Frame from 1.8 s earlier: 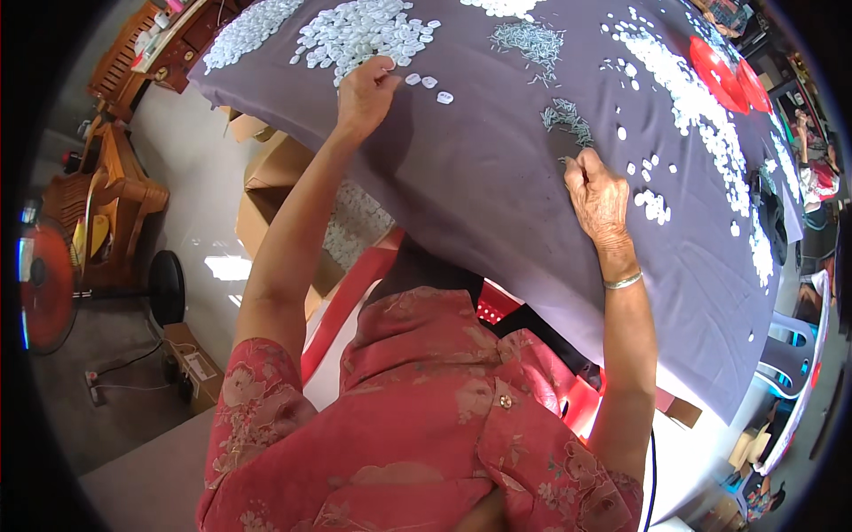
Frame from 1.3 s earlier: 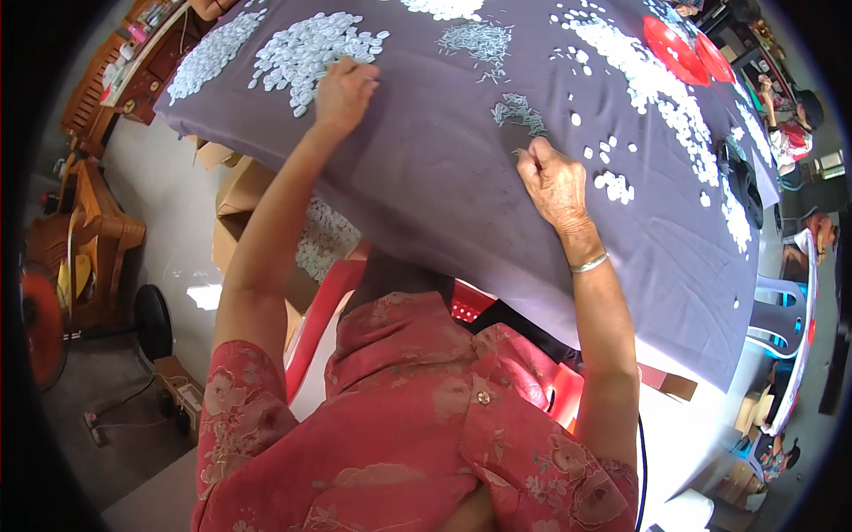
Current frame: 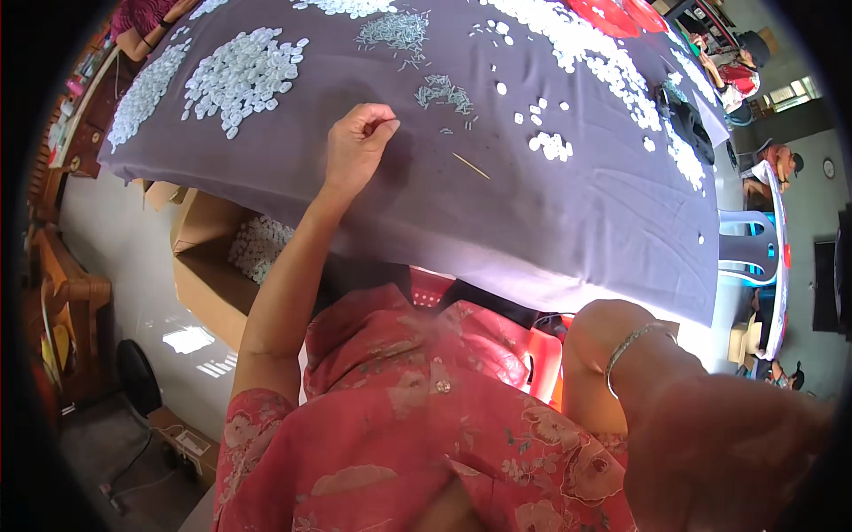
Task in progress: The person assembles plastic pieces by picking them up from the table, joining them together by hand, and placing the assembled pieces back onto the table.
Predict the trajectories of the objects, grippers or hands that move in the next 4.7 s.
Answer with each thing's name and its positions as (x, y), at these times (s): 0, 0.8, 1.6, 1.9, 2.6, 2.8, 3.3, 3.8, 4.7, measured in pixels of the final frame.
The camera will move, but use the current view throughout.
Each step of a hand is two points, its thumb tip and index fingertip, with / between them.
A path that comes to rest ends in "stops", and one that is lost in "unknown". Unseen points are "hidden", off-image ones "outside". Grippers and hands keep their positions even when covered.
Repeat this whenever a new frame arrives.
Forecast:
white plastic piece with hole: (518, 118) (518, 118) (518, 118) (518, 118) (513, 121) (491, 118) (417, 134) stops
left hand: (396, 125)/(394, 122) (393, 125)/(392, 121) (397, 126)/(395, 121) (397, 126)/(394, 120) (401, 127)/(400, 121) (403, 129)/(400, 122) (418, 136)/(417, 106) (418, 139)/(418, 109) (413, 133)/(415, 107)

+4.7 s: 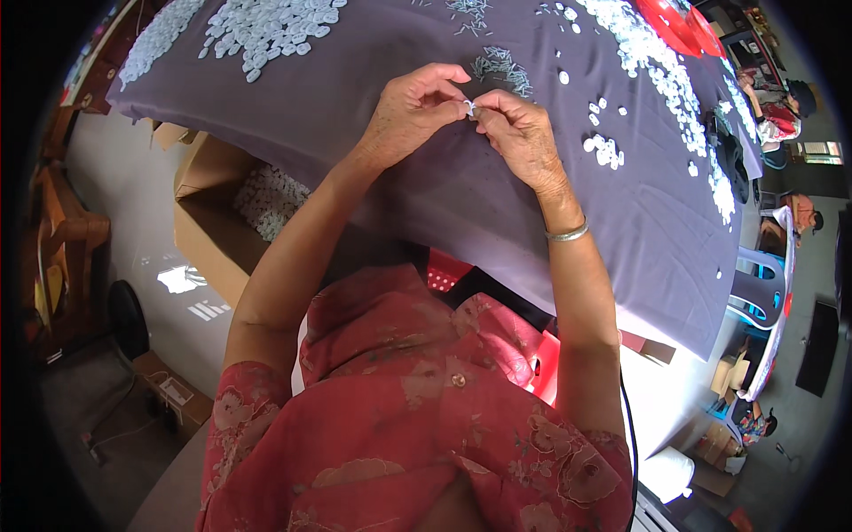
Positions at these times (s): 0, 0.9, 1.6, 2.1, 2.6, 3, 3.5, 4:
right hand: (480, 111)/(471, 110) (539, 104)/(541, 100) (517, 101)/(522, 98) (512, 91)/(516, 90) (485, 88)/(493, 76) (485, 90)/(488, 77) (481, 89)/(489, 82) (497, 79)/(491, 80)

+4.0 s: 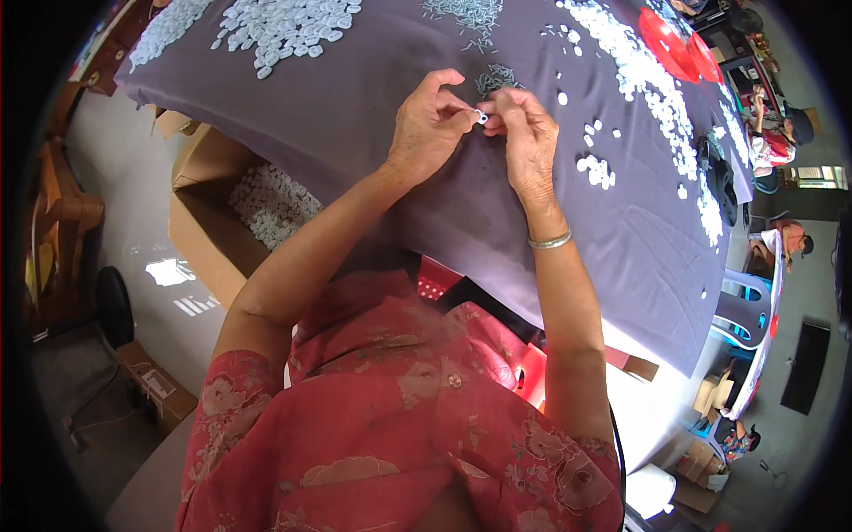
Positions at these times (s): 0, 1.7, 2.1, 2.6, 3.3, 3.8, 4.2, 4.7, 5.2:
white plastic piece with hole: (582, 165) (582, 165) (581, 171) (534, 120) (500, 106) (494, 106) (492, 110) stops
left hand: (475, 114)/(462, 84) (472, 109)/(475, 104) (473, 108)/(476, 102) (475, 111)/(478, 105) (478, 120)/(482, 112) (478, 119)/(484, 113) (479, 119)/(482, 112) (476, 118)/(474, 93) (476, 116)/(472, 94)
right hand: (499, 95)/(493, 96) (585, 170)/(589, 162) (581, 172)/(588, 164) (537, 122)/(539, 117) (510, 109)/(508, 101) (505, 109)/(503, 101) (502, 111)/(499, 104) (494, 115)/(489, 107) (482, 129)/(486, 111)

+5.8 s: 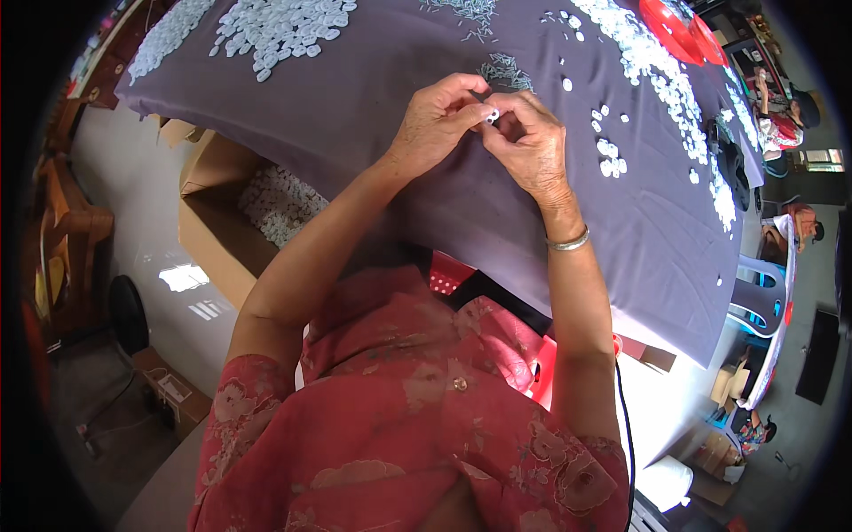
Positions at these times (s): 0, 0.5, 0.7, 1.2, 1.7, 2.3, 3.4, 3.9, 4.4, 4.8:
white plastic piece with hole: (491, 116) (489, 125) (487, 126) (484, 131) (482, 125) (349, 54) (333, 50) stops
white plastic piece with hole: (493, 114) (489, 125) (487, 126) (484, 131) (482, 125) (349, 54) (333, 50) stops
white plastic piece with hole: hidden hidden hidden (602, 146) (602, 146) (602, 146) (601, 145) (525, 109) (503, 118) (497, 115)
left hand: (486, 107)/(489, 93) (484, 114)/(493, 98) (483, 114)/(497, 103) (480, 117)/(499, 102) (477, 114)/(497, 98) (342, 45)/(341, 39) (480, 105)/(479, 100) (486, 107)/(486, 107) (497, 124)/(497, 107) (495, 118)/(498, 113)
right hand: (486, 123)/(491, 103) (477, 130)/(492, 115) (474, 133)/(494, 126) (470, 137)/(493, 134) (462, 132)/(489, 132) (493, 108)/(513, 113) (601, 143)/(603, 138) (532, 107)/(523, 99) (514, 115)/(511, 107) (507, 117)/(503, 115)

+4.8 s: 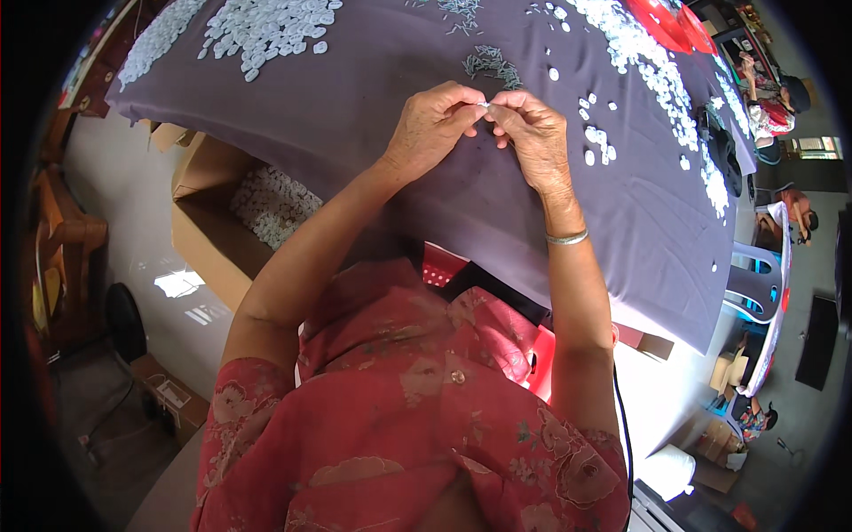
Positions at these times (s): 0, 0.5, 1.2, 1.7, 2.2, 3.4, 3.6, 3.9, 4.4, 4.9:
left hand: (483, 108)/(486, 104) (477, 103)/(488, 99) (479, 102)/(493, 86) (474, 108)/(485, 92) (473, 114)/(481, 96) (473, 102)/(481, 81) stops
right hand: (494, 107)/(491, 106) (489, 108)/(489, 108) (484, 110)/(485, 105) (489, 113)/(488, 112) (489, 115)/(487, 113) (505, 109)/(508, 107) (506, 97)/(504, 95) (501, 100)/(495, 95) stops

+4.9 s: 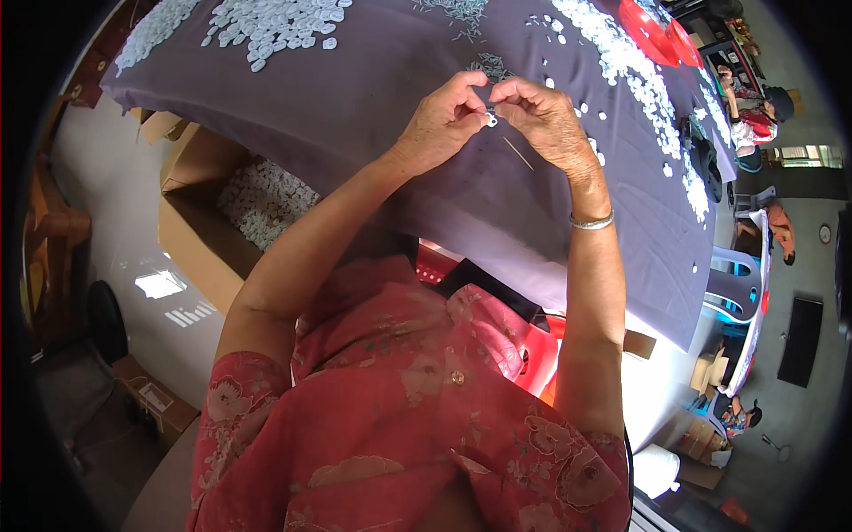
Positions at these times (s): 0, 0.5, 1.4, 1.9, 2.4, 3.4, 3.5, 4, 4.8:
left hand: (484, 117)/(486, 83) (484, 117)/(484, 82) (480, 113)/(472, 73) (480, 110)/(480, 91) (477, 108)/(481, 94) (481, 111)/(475, 82) (481, 112)/(475, 83) (477, 113)/(473, 80) (472, 111)/(467, 94)
right hand: (501, 108)/(495, 100) (497, 109)/(490, 101) (495, 102)/(488, 95) (541, 97)/(533, 91) (494, 136)/(501, 129) (495, 101)/(489, 100) (493, 102)/(487, 102) stops

